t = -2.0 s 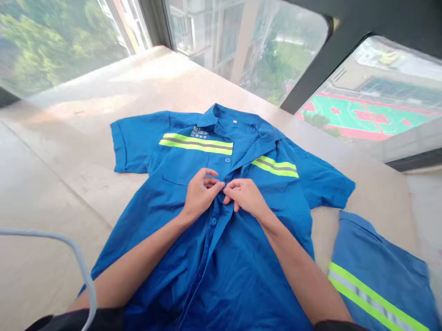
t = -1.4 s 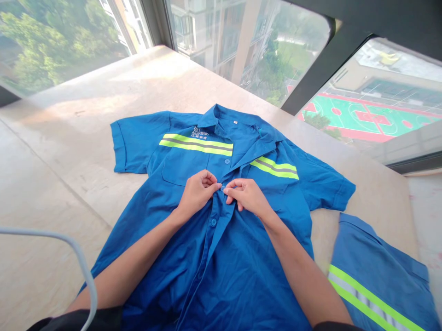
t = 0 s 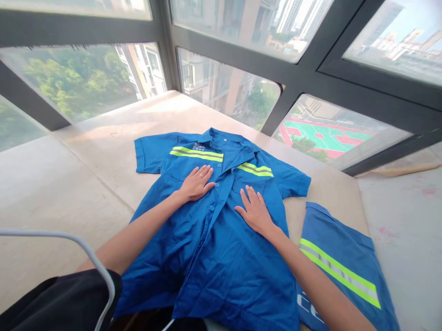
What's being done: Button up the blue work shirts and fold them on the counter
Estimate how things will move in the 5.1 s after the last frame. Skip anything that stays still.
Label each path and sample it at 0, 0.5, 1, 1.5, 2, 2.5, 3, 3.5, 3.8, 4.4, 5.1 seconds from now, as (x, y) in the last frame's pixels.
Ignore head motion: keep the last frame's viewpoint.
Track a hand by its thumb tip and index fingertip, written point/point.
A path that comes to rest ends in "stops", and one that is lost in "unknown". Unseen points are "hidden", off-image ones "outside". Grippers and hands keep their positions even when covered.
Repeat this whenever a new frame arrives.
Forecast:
left hand: (214, 183)/(214, 169) (199, 174)/(199, 163) (199, 181)/(197, 171) (193, 230)/(200, 208) (162, 161)/(150, 156) (162, 163)/(151, 170) (166, 182)/(163, 183) (163, 181)/(151, 186) (162, 178)/(149, 182) (138, 189)/(142, 195) (126, 223)/(106, 229)
right hand: (236, 206)/(240, 189) (249, 210)/(253, 195) stops

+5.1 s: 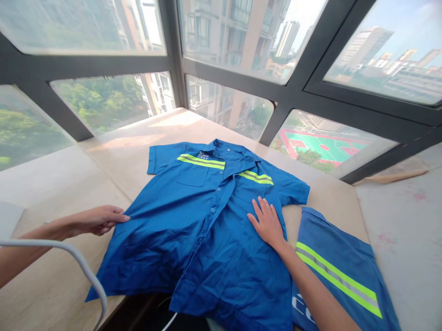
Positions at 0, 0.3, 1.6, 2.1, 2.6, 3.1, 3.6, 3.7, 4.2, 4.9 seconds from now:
blue short-sleeved work shirt with reflective stripes: (213, 211) (213, 210) (214, 217) (214, 217) (213, 219) (213, 222) stops
left hand: (135, 219)/(117, 223) (130, 236)/(125, 241) (168, 211)/(166, 211) (216, 180)/(217, 177) (222, 169)/(220, 171) (223, 168)/(220, 172) (218, 175)/(221, 172) (220, 174)/(220, 174) (222, 170)/(222, 172) (222, 169)/(223, 171)
right hand: (249, 215)/(253, 201) (249, 215)/(253, 201) (251, 216)/(254, 202) (249, 215)/(252, 201) (254, 186)/(250, 188) (232, 170)/(231, 166) (233, 176)/(228, 169) (232, 173)/(227, 174) (229, 171)/(223, 174) (224, 171)/(222, 173)

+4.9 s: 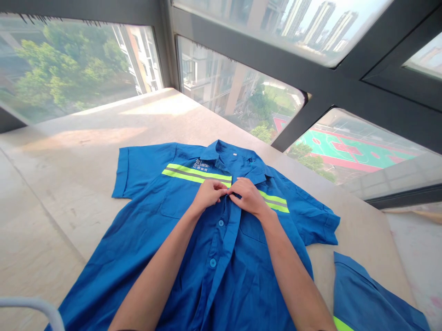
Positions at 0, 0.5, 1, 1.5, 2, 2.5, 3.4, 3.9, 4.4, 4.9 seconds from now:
right hand: (230, 194)/(227, 196) (232, 195)/(230, 196) (232, 194)/(232, 197) (231, 195)/(228, 194) (231, 195)/(227, 196) (232, 194)/(228, 195) (234, 196)/(232, 197) (231, 196)/(231, 201) (231, 197)/(235, 205) (229, 201)/(228, 206)

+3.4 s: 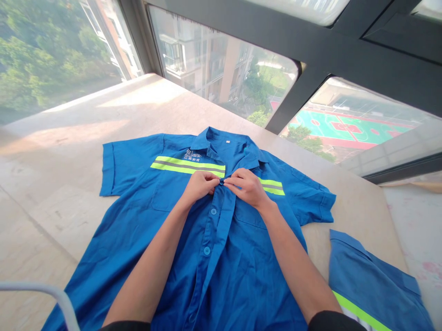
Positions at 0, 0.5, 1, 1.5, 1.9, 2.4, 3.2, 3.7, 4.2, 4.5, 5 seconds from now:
left hand: (219, 183)/(222, 183) (219, 180)/(221, 180) (221, 177)/(219, 183) (219, 178)/(218, 183) (220, 179)/(219, 183) (218, 179)/(218, 183) (214, 181)/(215, 182) (213, 181)/(214, 183) (215, 181)/(216, 184) (218, 194)/(216, 187) (219, 192)/(216, 190)
right hand: (225, 184)/(224, 185) (223, 184)/(224, 189) (223, 185)/(228, 193) (221, 190)/(222, 195) (222, 186)/(219, 188) (220, 190)/(220, 194) (221, 189)/(214, 184) (221, 186)/(215, 175) (221, 183)/(221, 175) (234, 173)/(231, 166) (240, 172)/(241, 161)

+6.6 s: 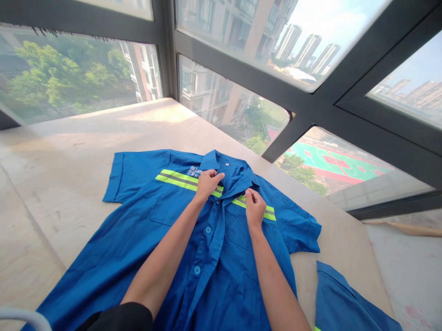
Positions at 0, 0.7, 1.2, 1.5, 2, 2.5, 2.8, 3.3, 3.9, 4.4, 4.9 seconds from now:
left hand: (223, 174)/(216, 182) (228, 176)/(228, 182) (232, 181)/(228, 172) (238, 191)/(235, 179) (228, 186)/(230, 184) (222, 179)/(230, 171) (223, 179)/(228, 175) (224, 178)/(228, 178) (225, 177)/(227, 178) (229, 176)/(230, 177) (230, 177)/(232, 178)
right hand: (248, 191)/(245, 191) (243, 191)/(239, 183) (238, 185)/(235, 175) (239, 183)/(241, 173) (241, 184)/(240, 168) (237, 179)/(229, 180) (230, 181)/(226, 182) (229, 180)/(230, 179) (229, 180)/(227, 181) stops

